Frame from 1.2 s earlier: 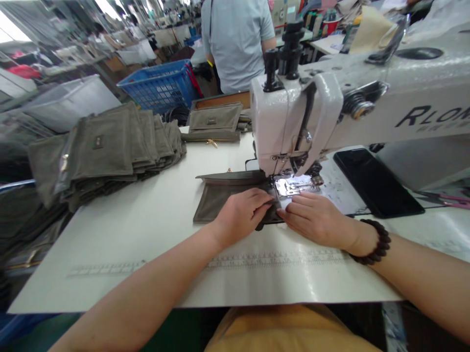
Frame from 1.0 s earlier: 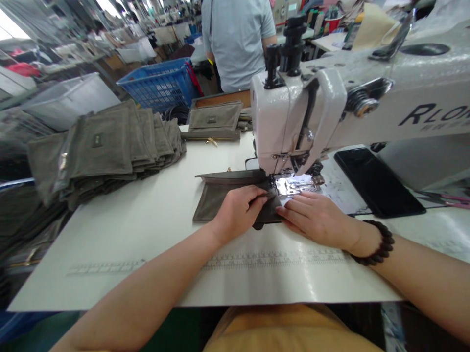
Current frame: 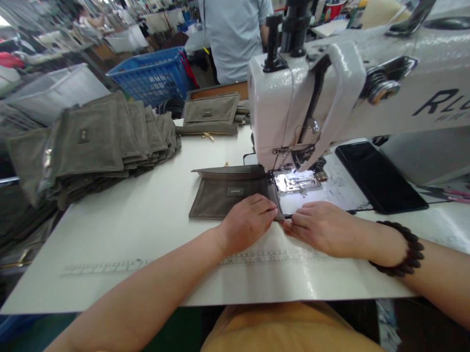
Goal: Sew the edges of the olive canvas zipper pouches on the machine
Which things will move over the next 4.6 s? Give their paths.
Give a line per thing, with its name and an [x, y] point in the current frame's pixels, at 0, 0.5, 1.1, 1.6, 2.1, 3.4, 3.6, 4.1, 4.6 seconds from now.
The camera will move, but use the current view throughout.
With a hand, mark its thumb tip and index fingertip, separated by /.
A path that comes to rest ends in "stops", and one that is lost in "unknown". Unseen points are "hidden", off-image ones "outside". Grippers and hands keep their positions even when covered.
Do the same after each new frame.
olive canvas zipper pouch: [234, 193] [235, 193] [234, 190] [233, 176] [231, 167] [265, 244] [261, 243] [257, 239] [259, 242]
left hand: [276, 217]/[279, 214] [277, 220]/[277, 216] [271, 220]/[278, 214] [268, 202]/[273, 198] [267, 188]/[269, 187] [268, 211]/[270, 203] [287, 272]/[281, 222] [268, 280]/[285, 266] [289, 309]/[292, 286]
right hand: [290, 233]/[291, 231] [292, 231]/[298, 230] [290, 224]/[282, 217] [284, 208]/[278, 200] [281, 205]/[278, 197] [290, 207]/[276, 199] [297, 218]/[285, 204] [317, 301]/[303, 290] [323, 318]/[312, 315]

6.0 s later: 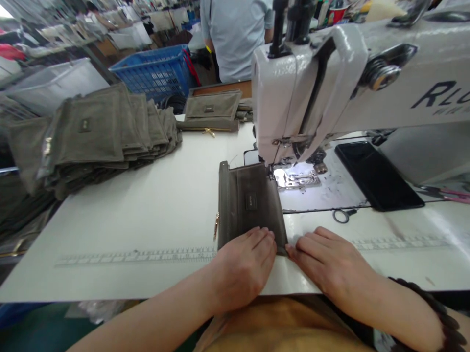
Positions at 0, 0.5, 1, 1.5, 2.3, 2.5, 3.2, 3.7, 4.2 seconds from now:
olive canvas zipper pouch: [250, 207] [248, 186] [245, 169] [243, 156] [241, 155] [240, 156] [237, 214] [239, 212] [237, 200]
left hand: [269, 259]/[278, 245] [267, 225]/[273, 217] [262, 203]/[267, 195] [260, 187]/[263, 181] [260, 183]/[261, 181] [260, 181]/[261, 178] [270, 251]/[271, 208] [270, 244]/[278, 212] [264, 229]/[274, 201]
right hand: [300, 257]/[290, 259] [291, 230]/[291, 235] [281, 205]/[278, 201] [279, 201]/[276, 195] [278, 201]/[275, 195] [278, 201]/[275, 194] [281, 208]/[275, 198] [295, 217]/[285, 215] [300, 211]/[282, 202]

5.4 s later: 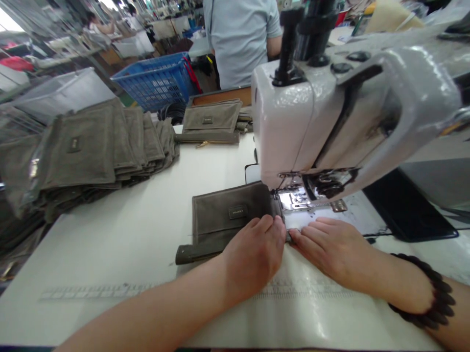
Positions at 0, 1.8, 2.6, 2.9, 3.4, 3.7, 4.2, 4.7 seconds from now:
olive canvas zipper pouch: [235, 221] [235, 197] [233, 194] [233, 193] [232, 189] stops
left hand: [277, 243]/[284, 229] [270, 216]/[273, 216] [274, 217]/[274, 218] [274, 216]/[275, 215] [273, 212]/[276, 209] [274, 210]/[277, 207] [273, 209]/[271, 208] [272, 213]/[271, 210]

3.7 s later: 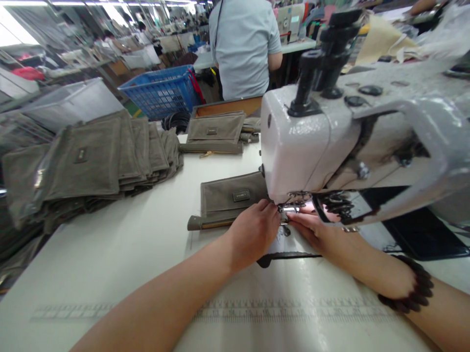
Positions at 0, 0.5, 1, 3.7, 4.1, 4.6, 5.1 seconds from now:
olive canvas zipper pouch: hidden hidden hidden [33, 168] hidden outside hidden
left hand: [280, 224]/[283, 220] [279, 223]/[277, 221] [278, 226]/[276, 223] [43, 184]/[45, 178] unknown

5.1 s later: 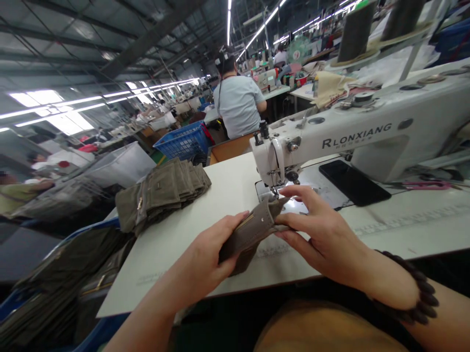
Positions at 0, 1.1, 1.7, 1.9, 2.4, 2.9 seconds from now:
olive canvas zipper pouch: [248, 235] [250, 264] [246, 261] [245, 260] [241, 248] [254, 236]
left hand: [236, 254]/[250, 215] [254, 228]/[254, 228] [251, 222]/[251, 225] [248, 220]/[249, 224] [250, 213]/[251, 218] [269, 207]/[271, 209]
right hand: [282, 230]/[276, 230] [273, 255]/[299, 263] [271, 248]/[290, 257] [273, 250]/[283, 251] [272, 250]/[268, 229] [288, 223]/[278, 225]

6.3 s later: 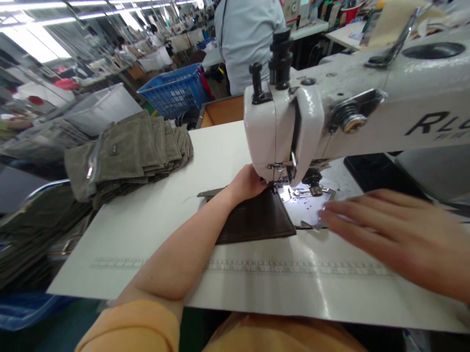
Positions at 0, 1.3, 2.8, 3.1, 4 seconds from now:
olive canvas zipper pouch: [250, 215] [245, 215] [246, 205] [245, 203] [236, 199]
right hand: [332, 230]/[308, 221] [286, 233]/[274, 225] [286, 222]/[272, 213] [284, 219]/[271, 212] [291, 205]/[295, 204]

